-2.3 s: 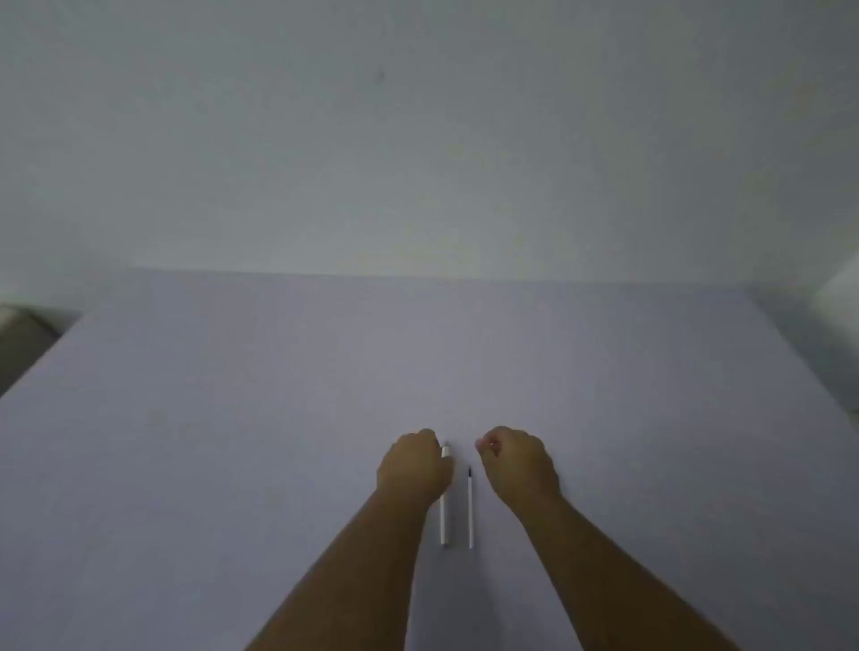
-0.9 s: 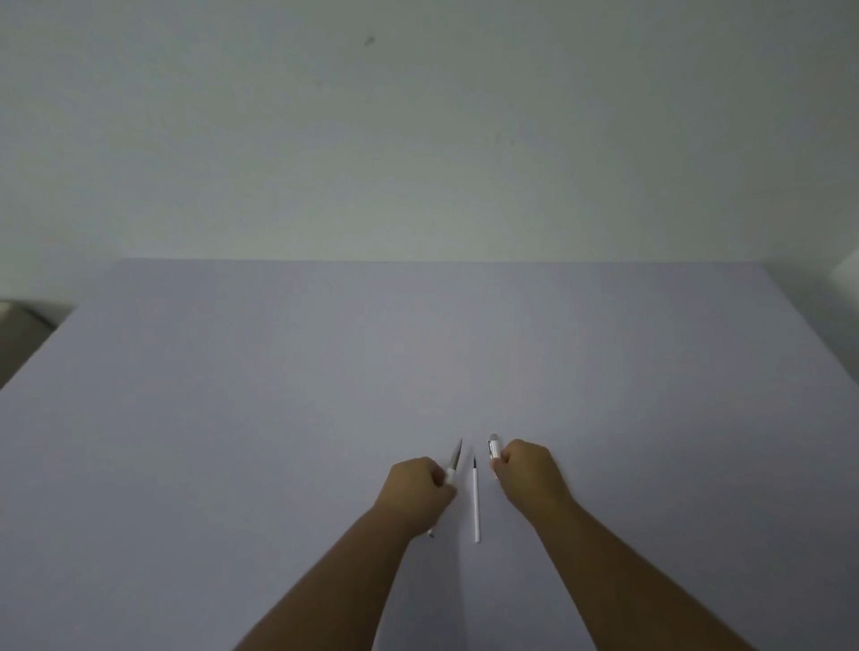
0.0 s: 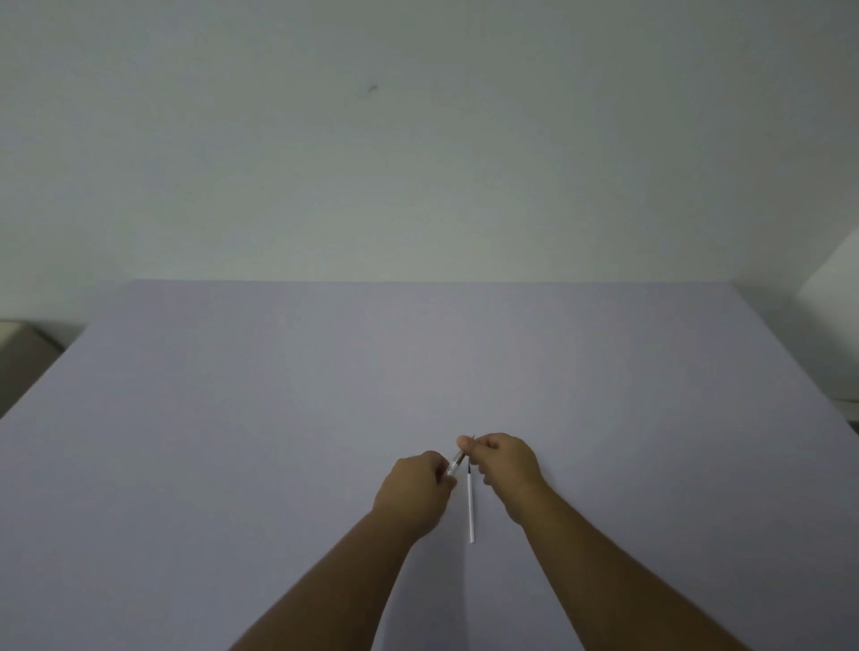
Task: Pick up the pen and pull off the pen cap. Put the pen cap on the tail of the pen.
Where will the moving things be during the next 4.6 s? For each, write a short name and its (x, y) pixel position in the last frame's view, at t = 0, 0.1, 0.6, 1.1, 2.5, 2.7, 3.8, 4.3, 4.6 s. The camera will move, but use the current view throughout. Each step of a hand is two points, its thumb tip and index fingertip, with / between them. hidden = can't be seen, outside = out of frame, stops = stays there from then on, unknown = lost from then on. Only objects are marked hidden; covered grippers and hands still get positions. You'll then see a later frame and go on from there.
white pen barrel: (448, 474) (448, 467) (450, 453) (448, 449) (453, 442) (453, 441) (450, 445) (455, 461) (459, 465)
silver pen tip section: (460, 456) (460, 448) (467, 432) (471, 426) (472, 420) (473, 414) (504, 377) (505, 465) (506, 471)
clear refill with dark tip: hidden hidden hidden hidden hidden hidden (466, 418) (470, 437) (474, 443)
left hand: (450, 467)/(446, 471) (446, 460)/(443, 468) (447, 448)/(449, 459) (447, 442)/(449, 449) (452, 434)/(451, 440) (452, 433)/(452, 440) (449, 444)/(464, 436) (456, 463)/(467, 455) (460, 466)/(469, 459)
right hand: (459, 434)/(467, 459) (455, 431)/(463, 453) (459, 423)/(458, 436) (457, 427)/(454, 421) (463, 410)/(463, 415) (472, 417)/(463, 403) (499, 371)/(513, 360) (518, 468)/(506, 462) (516, 475)/(506, 468)

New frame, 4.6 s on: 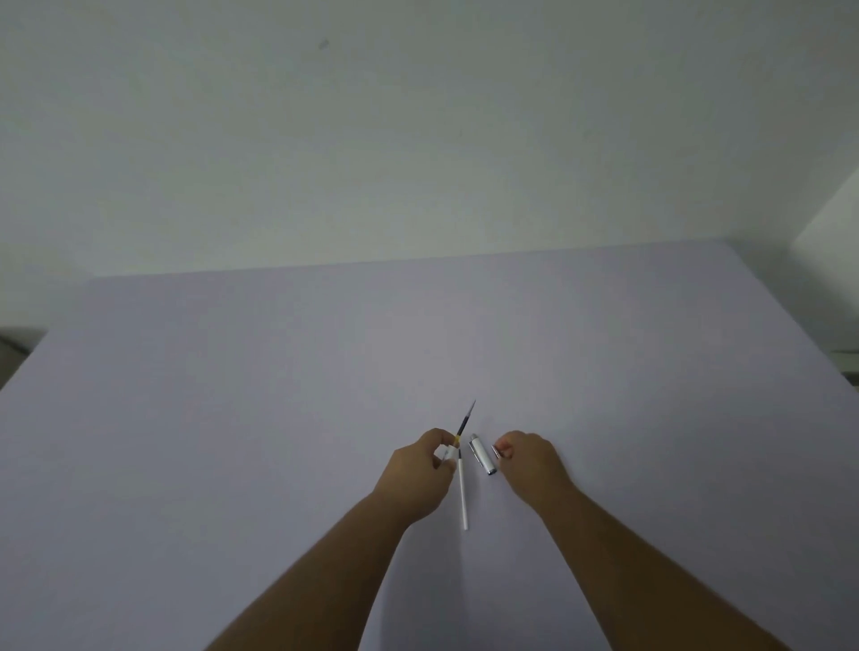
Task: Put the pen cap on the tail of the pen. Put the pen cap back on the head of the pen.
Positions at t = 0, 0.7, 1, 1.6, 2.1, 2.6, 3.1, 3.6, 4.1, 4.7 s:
white pen barrel: (447, 454) (459, 456) (448, 462) (447, 464) (426, 473) (430, 479) (432, 481) (446, 472) (440, 472) (437, 480)
clear refill with dark tip: (462, 430) (478, 448) (515, 456) (514, 485) (519, 511) stops
white pen refill: (463, 490) (463, 490) (463, 490) (463, 490) (461, 489) (463, 482) (462, 441) (468, 447) (450, 455) (448, 462)
left hand: (449, 454)/(458, 446) (462, 457)/(469, 446) (451, 462)/(456, 448) (451, 464)/(451, 459) (433, 478)/(424, 478) (435, 486)/(427, 486) (436, 488)/(429, 487) (451, 479)/(444, 478) (446, 475)/(451, 454) (444, 482)/(450, 463)
right hand: (509, 456)/(499, 449) (476, 426)/(475, 431) (515, 427)/(510, 444) (513, 459)/(522, 473) (468, 479)/(468, 479) (464, 476)/(471, 463) (468, 439)/(461, 445) (480, 414)/(480, 426) (515, 452)/(506, 458) (504, 448)/(502, 444)

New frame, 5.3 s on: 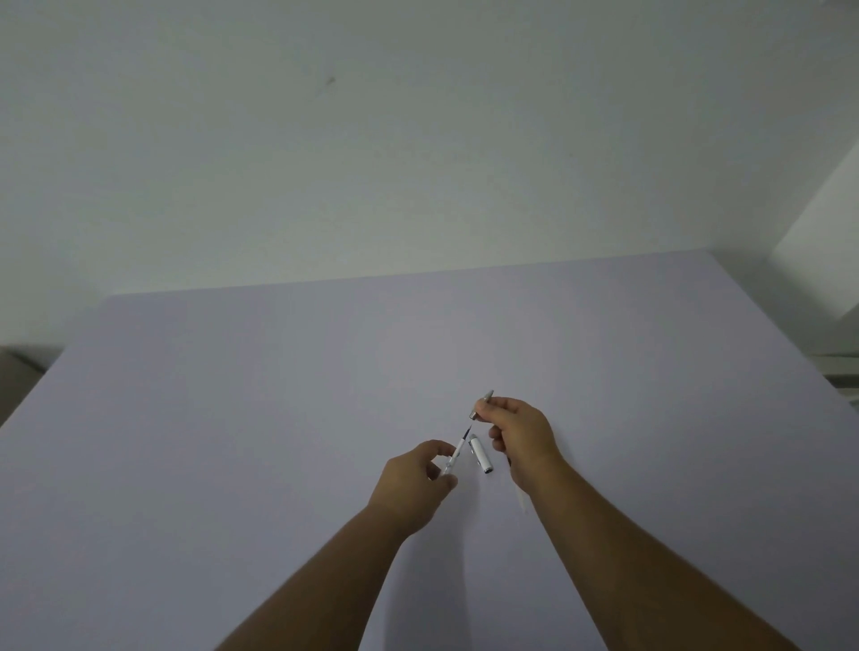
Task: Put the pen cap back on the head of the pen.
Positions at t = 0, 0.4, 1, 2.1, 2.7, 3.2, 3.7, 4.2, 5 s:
white pen barrel: (446, 471) (449, 465) (452, 451) (448, 447) (451, 447) (450, 440) (452, 439) (460, 439) (445, 430)
silver pen tip section: (482, 405) (462, 433) (468, 426) (462, 425) (464, 427) (465, 416) (466, 418) (472, 421) (457, 403)
left hand: (452, 470)/(456, 452) (455, 466)/(452, 455) (456, 453)/(449, 455) (455, 450)/(452, 449) (457, 451)/(452, 451) (459, 444)/(453, 443) (460, 441)/(453, 440) (465, 442)/(457, 443) (455, 435)/(449, 430)
right hand: (479, 403)/(474, 410) (458, 437)/(453, 431) (441, 419)/(466, 438) (449, 408)/(456, 427) (444, 409)/(459, 430) (448, 409)/(454, 425) (450, 402)/(458, 420) (454, 404)/(471, 424) (466, 384)/(469, 398)

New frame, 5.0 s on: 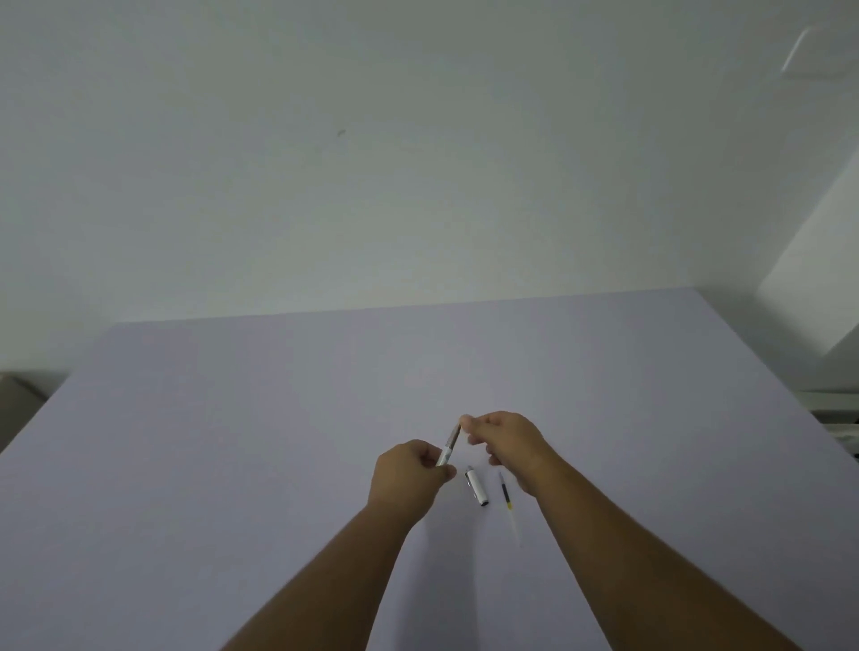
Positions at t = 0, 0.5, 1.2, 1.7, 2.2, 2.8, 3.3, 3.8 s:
white pen barrel: (442, 462) (421, 494) (438, 488) (438, 490) (438, 502) (445, 521) stops
white pen cap with clip: (476, 487) (469, 471) (449, 435) (447, 437) (434, 450) (444, 471) stops
silver pen tip section: (454, 435) (428, 451) hidden hidden hidden hidden hidden hidden
clear refill with dark tip: (510, 507) (510, 507) (510, 507) (510, 507) (513, 518) (487, 512) (476, 513) (475, 513)
left hand: (452, 466)/(445, 461) (435, 481)/(427, 481) (452, 475)/(446, 476) (453, 475)/(448, 477) (448, 485)/(444, 487) (456, 503)/(443, 503) (460, 503)/(441, 510) (455, 504)/(437, 512)
right hand: (463, 416)/(465, 430) (470, 464)/(480, 468) (448, 430)/(445, 432) (445, 433)/(442, 439) (501, 467)/(502, 469) (485, 488)/(489, 489) (472, 490)/(479, 492) (467, 492)/(478, 490)

